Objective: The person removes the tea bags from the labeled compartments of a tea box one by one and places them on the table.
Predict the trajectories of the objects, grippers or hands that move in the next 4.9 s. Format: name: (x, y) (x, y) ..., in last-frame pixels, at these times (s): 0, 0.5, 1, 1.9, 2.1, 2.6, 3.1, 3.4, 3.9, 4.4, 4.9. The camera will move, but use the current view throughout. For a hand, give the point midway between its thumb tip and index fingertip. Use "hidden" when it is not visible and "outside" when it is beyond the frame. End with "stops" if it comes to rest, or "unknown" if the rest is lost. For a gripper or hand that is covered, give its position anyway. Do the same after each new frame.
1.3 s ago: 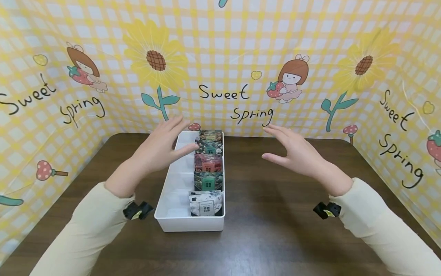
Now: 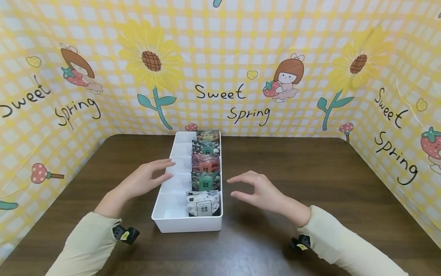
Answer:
white and black tea bag: (202, 194) (202, 194) (202, 194) (202, 195) (202, 194) (204, 189) (207, 179) (211, 175) (217, 169) (227, 163) (236, 156)
right hand: (223, 188) (215, 188) (210, 190) (208, 189) (208, 186) (211, 177) (217, 166) (221, 162) (228, 157) (237, 152) (244, 145)

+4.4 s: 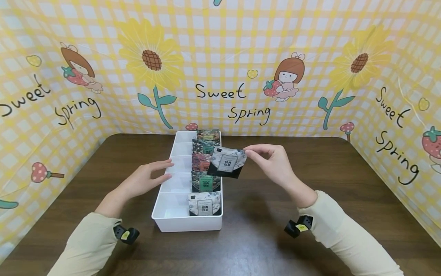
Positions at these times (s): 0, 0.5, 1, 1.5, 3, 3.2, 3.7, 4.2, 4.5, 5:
white and black tea bag: (227, 163) (236, 155) (240, 151) (240, 148) (240, 151) (240, 150) (237, 151) (235, 152) stops
right hand: (237, 151) (245, 144) (247, 140) (245, 137) (244, 140) (243, 141) (240, 144) stops

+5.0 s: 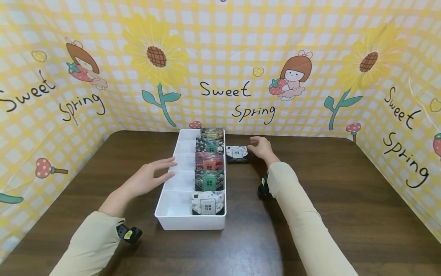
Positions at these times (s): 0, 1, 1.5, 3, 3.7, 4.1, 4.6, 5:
white and black tea bag: (208, 205) (208, 205) (208, 205) (208, 202) (210, 184) (216, 176) (224, 173) (230, 171)
right hand: (242, 142) (239, 138) (225, 159) (209, 188) (217, 170) (223, 162) (231, 158) (236, 157)

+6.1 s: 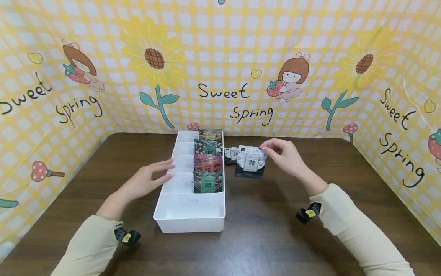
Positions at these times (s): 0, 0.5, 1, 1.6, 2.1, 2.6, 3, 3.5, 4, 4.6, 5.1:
white and black tea bag: (251, 162) (260, 157) (263, 155) (263, 152) (263, 150) (263, 151) (262, 152) (260, 153) stops
right hand: (253, 149) (261, 145) (264, 142) (264, 140) (263, 139) (264, 140) (262, 141) (260, 142) (259, 144) (258, 142) (257, 137)

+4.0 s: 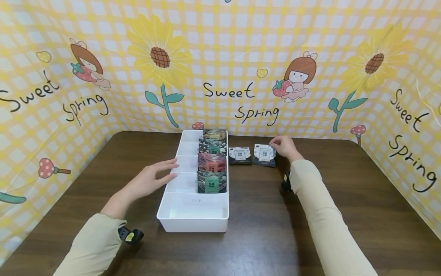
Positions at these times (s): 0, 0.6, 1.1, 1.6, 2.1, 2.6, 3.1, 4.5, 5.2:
green and black tea bag: (212, 183) (212, 183) (212, 183) (212, 183) (212, 183) (212, 183) (212, 183) (213, 171) (222, 162)
right hand: (263, 145) (263, 143) (262, 137) (256, 139) (241, 151) (224, 167) (216, 171) (219, 157) (229, 149)

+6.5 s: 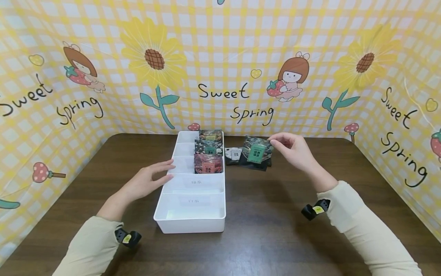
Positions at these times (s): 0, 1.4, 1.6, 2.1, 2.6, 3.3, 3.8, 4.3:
green and black tea bag: (256, 153) (287, 150) (286, 151) (286, 154) (285, 156) stops
right hand: (261, 141) (287, 139) (286, 140) (285, 142) (283, 145) (282, 143) (272, 135) (254, 138)

